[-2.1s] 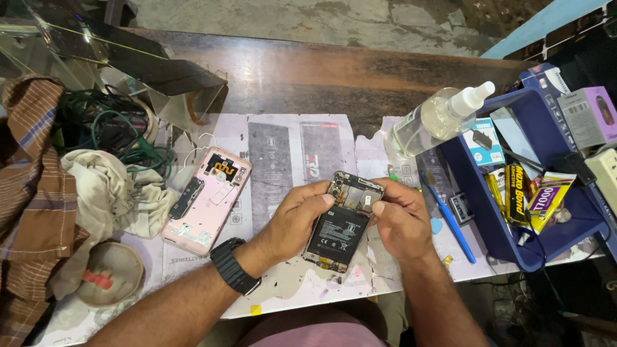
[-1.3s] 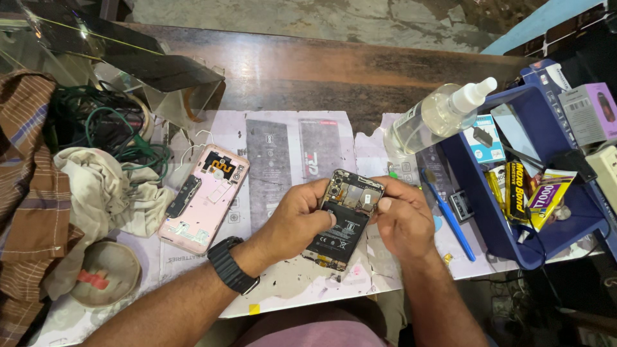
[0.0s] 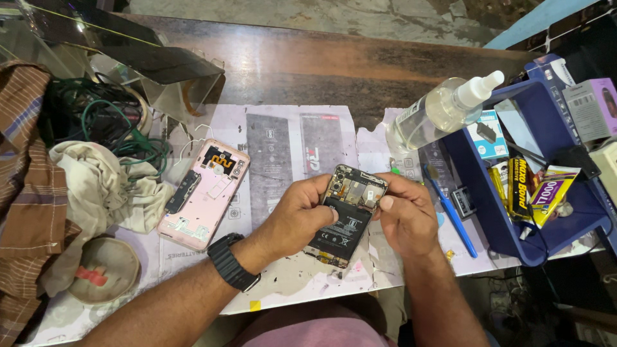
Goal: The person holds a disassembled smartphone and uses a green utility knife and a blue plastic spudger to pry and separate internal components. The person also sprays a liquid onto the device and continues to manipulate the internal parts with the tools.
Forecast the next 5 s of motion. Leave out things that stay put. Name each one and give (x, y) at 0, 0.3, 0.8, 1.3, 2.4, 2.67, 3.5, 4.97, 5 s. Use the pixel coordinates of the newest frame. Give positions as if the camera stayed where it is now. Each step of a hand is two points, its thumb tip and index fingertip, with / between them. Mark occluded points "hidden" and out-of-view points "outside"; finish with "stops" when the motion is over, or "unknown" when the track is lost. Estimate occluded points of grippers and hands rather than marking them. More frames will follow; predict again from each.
right hand: (389, 201)/(367, 180) (391, 200)/(368, 182) (391, 198)/(369, 181) (391, 199)/(369, 183) (382, 200)/(366, 184) (381, 201)/(366, 183) (382, 202)/(367, 184) (376, 203)/(366, 184) (376, 203)/(366, 184)

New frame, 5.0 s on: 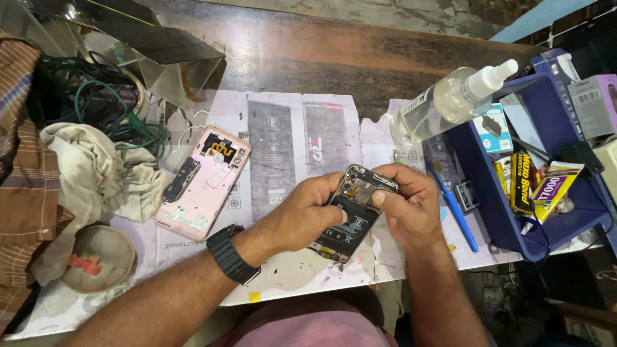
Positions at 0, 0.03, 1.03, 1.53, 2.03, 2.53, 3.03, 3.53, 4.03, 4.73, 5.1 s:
disassembled smartphone with black battery: (353, 213) (353, 213) (354, 217) (353, 217) (351, 218) (350, 216) (338, 202) (328, 190) (334, 196) (322, 189) (328, 203)
clear spray bottle: (446, 104) (446, 104) (446, 104) (446, 104) (446, 104) (446, 104) (446, 104) (448, 105) (498, 307) (447, 236) (417, 234)
right hand: (379, 197)/(369, 178) (379, 197)/(369, 178) (376, 194)/(368, 179) (376, 191)/(367, 177) (393, 184)/(367, 177) (393, 180)/(369, 174) (410, 184)/(413, 173) (420, 92)/(495, 46) (543, 304)/(511, 157) (432, 244)/(482, 170) (387, 255)/(411, 194)

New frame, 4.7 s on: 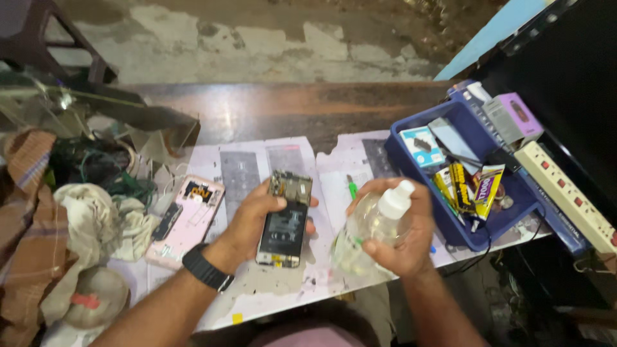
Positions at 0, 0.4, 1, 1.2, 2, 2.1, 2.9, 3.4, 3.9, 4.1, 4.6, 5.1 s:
disassembled smartphone with black battery: (284, 219) (288, 228) (290, 236) (292, 236) (290, 235) (289, 234) (286, 232) (285, 234) (289, 228) (290, 230) (292, 234) (295, 240)
clear spray bottle: (369, 234) (353, 238) (345, 227) (340, 226) (348, 227) (352, 227) (376, 147) (396, 173) (346, 135) stops
blue plastic brush-like spudger: (366, 205) (366, 205) (366, 205) (366, 205) (366, 205) (366, 205) (366, 205) (366, 205) (366, 205) (366, 205) (385, 212) (316, 217)
left hand: (281, 203)/(300, 185) (280, 224)/(310, 195) (286, 233)/(316, 201) (287, 233)/(313, 200) (287, 227)/(311, 202) (285, 225)/(312, 202) (280, 208)/(311, 198) (274, 195)/(313, 204) (280, 196)/(316, 201) (281, 200)/(315, 204) (284, 204)/(320, 208) (293, 233)/(319, 212)
right hand: (365, 245)/(389, 181) (340, 263)/(339, 207) (330, 246)/(329, 194) (326, 245)/(326, 189) (333, 244)/(333, 192) (337, 244)/(336, 192) (359, 141)/(409, 94) (369, 171)/(419, 115) (345, 147)/(381, 92) (402, 183)/(406, 166) (396, 209)/(404, 206) (350, 235)/(348, 222)

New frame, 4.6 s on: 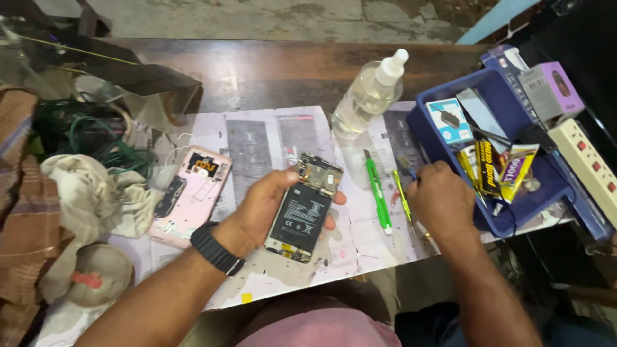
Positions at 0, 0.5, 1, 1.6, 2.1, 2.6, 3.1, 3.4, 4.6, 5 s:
disassembled smartphone with black battery: (304, 207) (306, 213) (308, 215) (309, 212) (313, 218) (315, 216) (319, 213) (322, 214) (315, 221) (317, 218)
blue plastic brush-like spudger: (418, 191) (355, 201) (345, 198) (362, 206) (363, 192) (364, 188) (359, 189) (354, 192) (350, 192) (371, 192)
left hand: (296, 174)/(334, 180) (305, 206)/(333, 184) (304, 205)/(332, 184) (307, 203)/(329, 181) (318, 208)/(326, 188) (316, 206)/(327, 184) (319, 204)/(329, 186) (322, 204)/(334, 190) (318, 205)/(327, 197) (318, 204)/(328, 195)
right hand: (414, 181)/(423, 179) (367, 210)/(365, 196) (360, 209)/(349, 191) (377, 211)/(366, 196) (367, 205)/(357, 187) (371, 200)/(366, 182) (374, 200)/(369, 181) (372, 199)/(362, 183) (365, 200)/(359, 182) (380, 206)/(377, 186)

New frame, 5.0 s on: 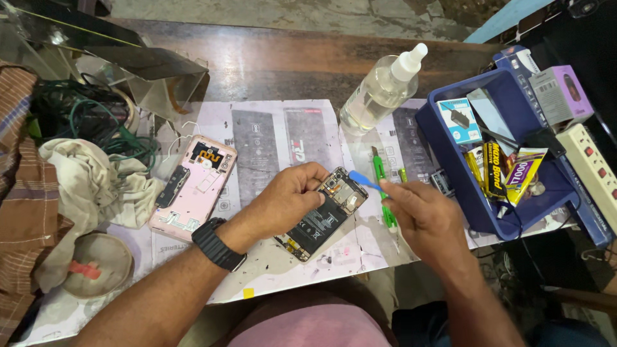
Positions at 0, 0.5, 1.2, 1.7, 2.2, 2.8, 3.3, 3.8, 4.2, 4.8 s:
blue plastic brush-like spudger: (387, 191) (378, 202) (384, 206) (383, 210) (382, 199) (365, 203) (367, 198) (373, 194) (363, 203) (366, 203)
right hand: (386, 204)/(384, 184) (385, 209)/(376, 191) (387, 218)/(383, 197) (388, 221)/(381, 200) (384, 209)/(377, 191) (374, 216)/(366, 195) (371, 209)/(359, 191) (373, 207)/(366, 187) (371, 214)/(360, 193) (373, 215)/(364, 192)

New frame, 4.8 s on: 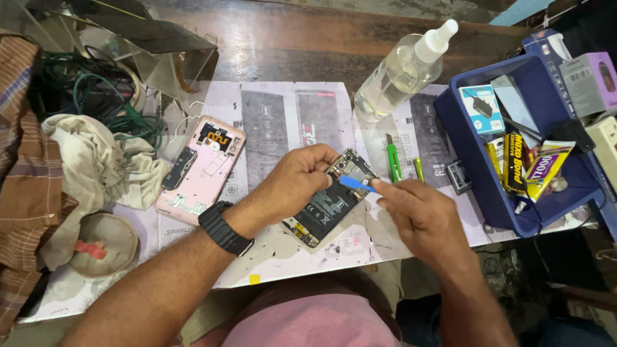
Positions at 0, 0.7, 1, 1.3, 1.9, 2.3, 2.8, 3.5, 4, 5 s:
blue plastic brush-like spudger: (380, 192) (390, 185) (388, 182) (385, 182) (388, 189) (383, 189) (374, 189) (381, 198) (375, 200) (370, 190)
right hand: (386, 204)/(379, 180) (394, 197)/(386, 174) (387, 194)/(382, 172) (383, 195)/(381, 173) (396, 201)/(385, 179) (391, 205)/(384, 184) (382, 203)/(373, 183) (389, 212)/(381, 191) (382, 219)/(377, 196) (380, 213)/(370, 187)

